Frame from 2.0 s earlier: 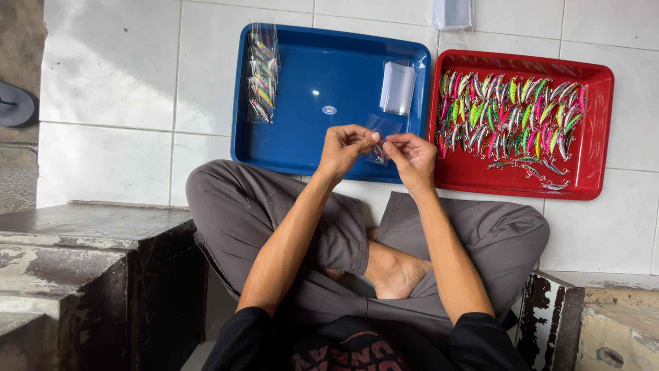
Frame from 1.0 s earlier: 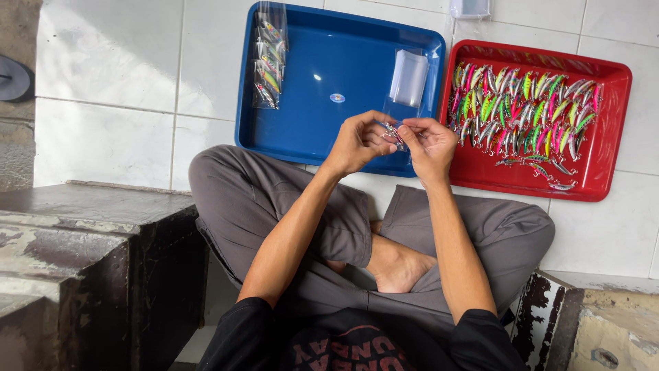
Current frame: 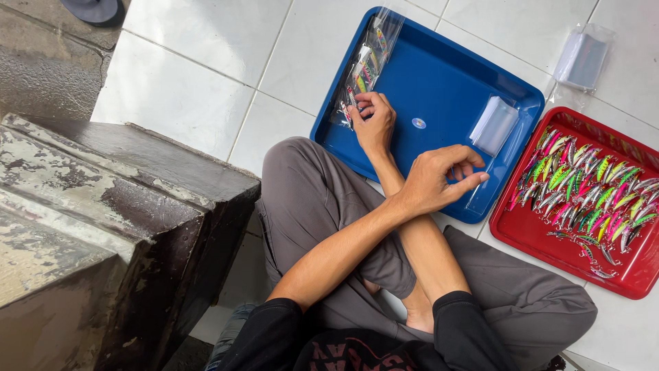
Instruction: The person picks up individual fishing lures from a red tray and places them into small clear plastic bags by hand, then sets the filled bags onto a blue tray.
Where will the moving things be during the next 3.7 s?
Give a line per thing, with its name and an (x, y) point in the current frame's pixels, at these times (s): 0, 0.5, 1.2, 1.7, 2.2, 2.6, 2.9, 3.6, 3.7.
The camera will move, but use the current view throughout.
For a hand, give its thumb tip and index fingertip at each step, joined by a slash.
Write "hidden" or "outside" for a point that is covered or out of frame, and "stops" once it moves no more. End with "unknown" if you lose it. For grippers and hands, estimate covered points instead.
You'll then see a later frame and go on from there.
small clear plastic bag: hidden hidden hidden hidden (505, 135) (487, 180) (481, 187) stops
pink and silver fishing lure: (560, 234) (560, 234) (560, 234) (560, 234) (560, 234) (560, 234) (560, 234) (553, 239) (545, 241)
left hand: (487, 174)/(483, 166) (491, 179)/(487, 169) (497, 184)/(492, 177) (503, 184)/(496, 181) (497, 178)/(486, 174) (483, 187)/(496, 177) (477, 197)/(480, 185) (482, 193)/(485, 182) (482, 193)/(485, 183)
right hand: (350, 107)/(357, 97) (358, 128)/(368, 109) (351, 135)/(348, 128) (490, 151)/(497, 133) (489, 151)/(489, 146) (488, 178)/(483, 173) (542, 203)/(543, 189) (559, 243)/(560, 236) (554, 244)/(554, 237)

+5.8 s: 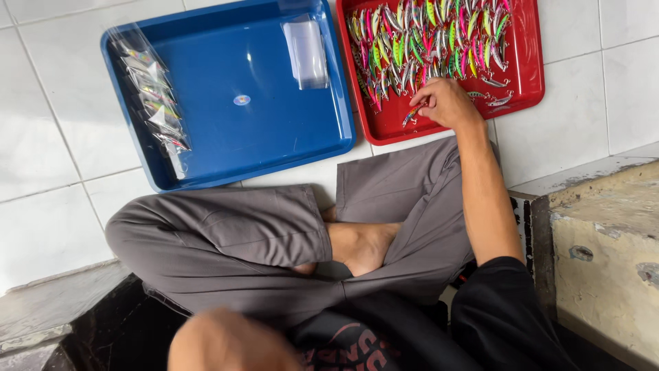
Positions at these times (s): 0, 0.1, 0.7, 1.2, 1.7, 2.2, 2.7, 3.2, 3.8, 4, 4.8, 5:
small clear plastic bag: hidden hidden (314, 133) (318, 130) (318, 134) (319, 135) (317, 137) (322, 137) (329, 141) (329, 140) (322, 136) (320, 136)
pink and silver fishing lure: (414, 113) (410, 113) (398, 80) (340, 104) (328, 116) (331, 121) (322, 132) (317, 124) (319, 132) stops
left hand: (459, 340)/(452, 322) (359, 245)/(359, 243) (322, 138)/(312, 124) (323, 139)/(314, 127) (322, 141)/(315, 129) (323, 141)/(315, 129) (323, 141)/(316, 129) (329, 145)/(327, 138) (336, 148)/(336, 139) (336, 147)/(334, 131) (327, 143)/(331, 135) (327, 142)/(330, 134)
right hand: (421, 110)/(415, 105) (417, 112)/(409, 110) (393, 92)/(396, 72) (339, 110)/(345, 94) (329, 118)/(335, 105) (335, 119)/(338, 110) (329, 127)/(331, 121) (324, 125)/(319, 107) (324, 119)/(319, 109) (326, 118)/(321, 106) (334, 119)/(332, 114) (334, 119)/(333, 115)

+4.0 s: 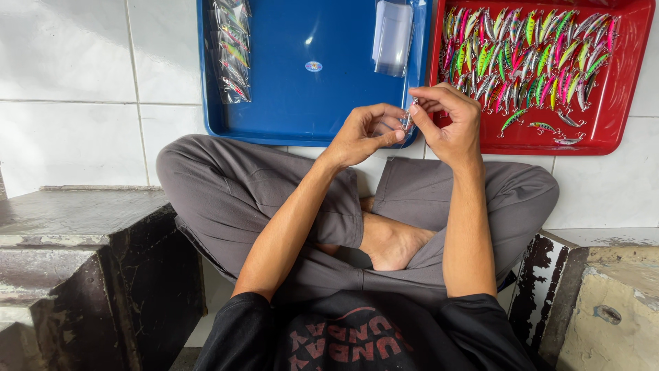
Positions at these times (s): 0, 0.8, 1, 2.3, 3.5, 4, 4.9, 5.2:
pink and silver fishing lure: (410, 113) (410, 114) (411, 114) (456, 91) (436, 107) (426, 105) (416, 118) (412, 112)
left hand: (405, 135)/(407, 119) (398, 129)/(403, 121) (399, 128)/(404, 120) (381, 129)/(389, 112) (398, 135)/(394, 116) (400, 133)/(395, 113) (397, 133)/(394, 114) (399, 134)/(402, 119)
right hand: (411, 102)/(410, 89) (420, 106)/(420, 100) (421, 106)/(421, 101) (464, 85)/(476, 72) (444, 100)/(455, 89) (432, 99)/(439, 90) (418, 111)/(422, 103) (415, 105)/(418, 96)

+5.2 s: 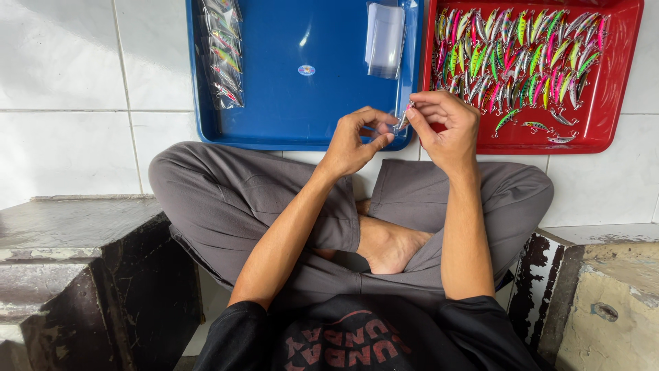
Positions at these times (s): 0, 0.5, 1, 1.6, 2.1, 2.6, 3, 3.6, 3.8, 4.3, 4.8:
small clear plastic bag: (396, 125) (390, 124) (395, 128) (403, 128) (403, 126) (405, 130) (402, 125) (397, 124) (390, 126) (397, 137) (393, 145)
pink and silver fishing lure: (406, 114) (402, 118) (424, 105) (440, 105) (427, 108) (434, 108) (426, 110) (410, 117) (404, 117) (399, 130) (394, 149)
left hand: (393, 137)/(395, 122) (397, 136)/(397, 130) (385, 140)/(397, 129) (395, 140)/(391, 125) (396, 140)/(389, 124) (395, 140)/(390, 126) (395, 139)/(389, 123) (395, 139)/(398, 128) (398, 139)/(401, 127) (405, 150)/(403, 138) (402, 146)/(401, 134)
right hand: (409, 108)/(411, 99) (405, 110)/(410, 100) (434, 98)/(442, 87) (454, 100)/(466, 90) (437, 100)/(447, 93) (447, 102)/(458, 93) (433, 103)/(442, 95) (416, 106)/(418, 97) (407, 106)/(410, 96) (401, 108)/(397, 116) (394, 109)/(388, 128)

